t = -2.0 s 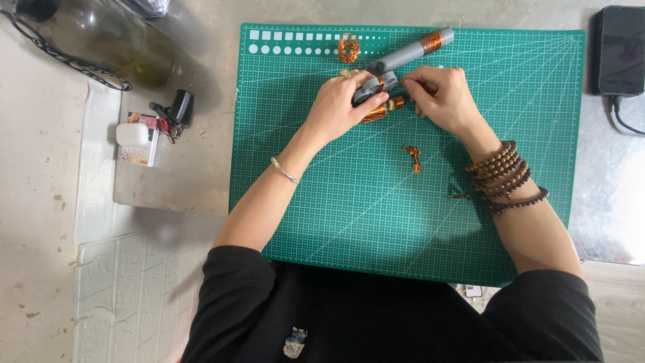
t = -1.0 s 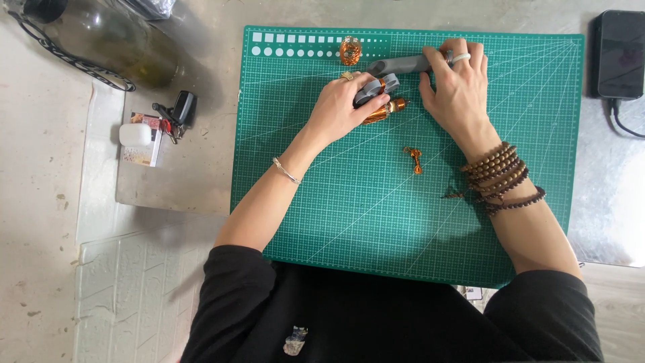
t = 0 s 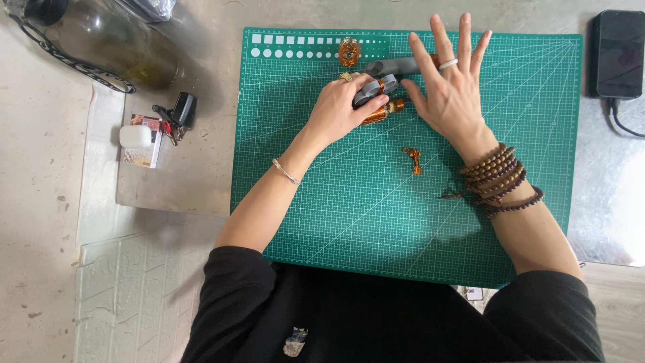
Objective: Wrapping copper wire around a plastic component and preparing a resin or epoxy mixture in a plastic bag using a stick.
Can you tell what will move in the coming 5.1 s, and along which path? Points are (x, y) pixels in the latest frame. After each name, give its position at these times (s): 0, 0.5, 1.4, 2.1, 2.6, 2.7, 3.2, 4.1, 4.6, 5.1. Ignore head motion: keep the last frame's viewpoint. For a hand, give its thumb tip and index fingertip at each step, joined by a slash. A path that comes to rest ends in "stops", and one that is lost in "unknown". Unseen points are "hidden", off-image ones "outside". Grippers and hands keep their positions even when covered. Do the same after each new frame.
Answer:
gray plastic ring piece bound with copper wire: (376, 90) (376, 89) (382, 89) (382, 89) (385, 90) (386, 90) (394, 99) (393, 98) (391, 97) (387, 95)
left hand: (388, 98)/(378, 84) (388, 98)/(379, 85) (391, 99)/(387, 52) (389, 101)/(388, 65) (390, 100)/(383, 80) (389, 101)/(381, 83) (392, 109)/(392, 90) (393, 110)/(389, 92) stops
right hand: (401, 75)/(410, 35) (398, 77)/(405, 38) (406, 78)/(407, 61) stops

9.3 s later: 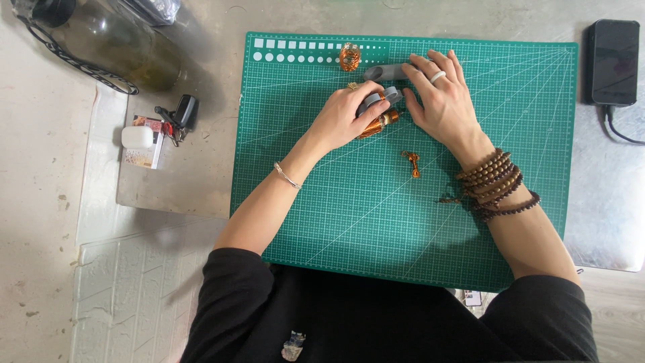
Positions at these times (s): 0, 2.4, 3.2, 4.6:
lidded tumbler in a clear plastic bag: (153, 10) (153, 10) outside outside
left hand: (389, 104)/(385, 99) outside outside outside

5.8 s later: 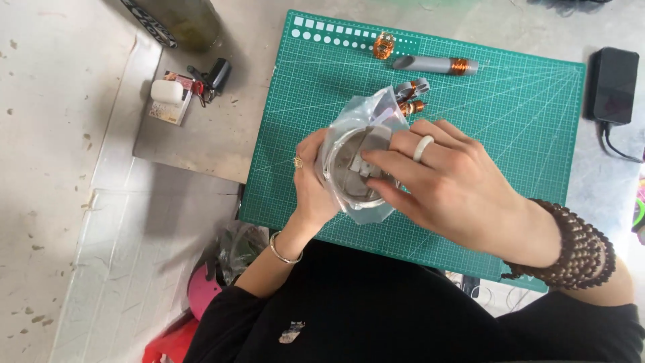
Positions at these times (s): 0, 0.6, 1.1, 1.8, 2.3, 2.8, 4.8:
lidded tumbler in a clear plastic bag: (361, 161) (361, 169) (362, 179) (367, 180) (373, 188) (381, 204) (427, 231)
long translucent straw: hidden hidden (370, 135) (472, 209) (413, 211) hidden hidden
left hand: (362, 168)/(325, 135) (361, 168)/(323, 139) (360, 170)/(325, 143) (359, 173)/(327, 145) (369, 183)/(335, 150) (372, 194)/(351, 157) (416, 206)/(413, 184)
right hand: (369, 181)/(369, 156) (366, 185)/(374, 185) (369, 157)/(372, 116) (574, 204)/(559, 225) (424, 244)/(423, 214) (381, 233)/(387, 215) unknown

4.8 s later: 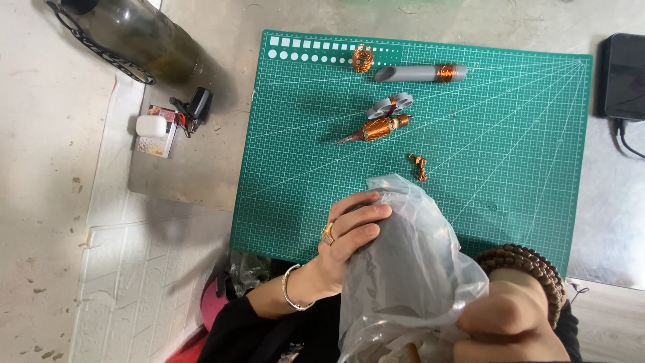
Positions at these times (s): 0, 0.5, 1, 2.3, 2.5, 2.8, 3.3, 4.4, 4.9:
lidded tumbler in a clear plastic bag: (401, 277) (397, 273) (396, 266) (381, 234) (379, 234) (364, 224) (356, 207) (373, 227) (383, 237)
long translucent straw: hidden (408, 344) (407, 331) (425, 301) (416, 313) (403, 305) (389, 265) (399, 305) (420, 307)
left hand: (383, 255)/(379, 231) (384, 262)/(369, 223) (381, 253)/(367, 215) (376, 224)/(350, 182) (372, 224)/(351, 180) (361, 205)/(340, 176) (336, 193)/(345, 170) (359, 208)/(344, 176) (365, 213)/(345, 181)

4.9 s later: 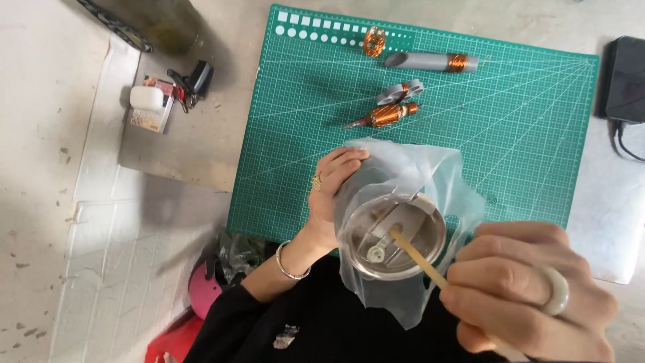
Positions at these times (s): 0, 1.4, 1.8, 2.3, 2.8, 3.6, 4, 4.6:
lidded tumbler in a clear plastic bag: (393, 222) (398, 239) (391, 254) (397, 258) (402, 260) (398, 250) (391, 236) outside
long translucent straw: (445, 287) (448, 295) (413, 316) (405, 333) (409, 337) (407, 320) hidden hidden
left hand: (376, 198)/(357, 164) (386, 212)/(370, 182) (373, 232)/(370, 203) (379, 239)/(373, 215) (384, 242)/(377, 216) (378, 238)/(372, 209) (382, 240)/(361, 193) outside
right hand: (446, 307)/(449, 301) (423, 308)/(444, 306) (405, 334)/(412, 324) (438, 307)/(458, 335) (464, 305)/(488, 352) (437, 289)/(451, 311) (385, 301)/(394, 295) (431, 210)/(433, 159)

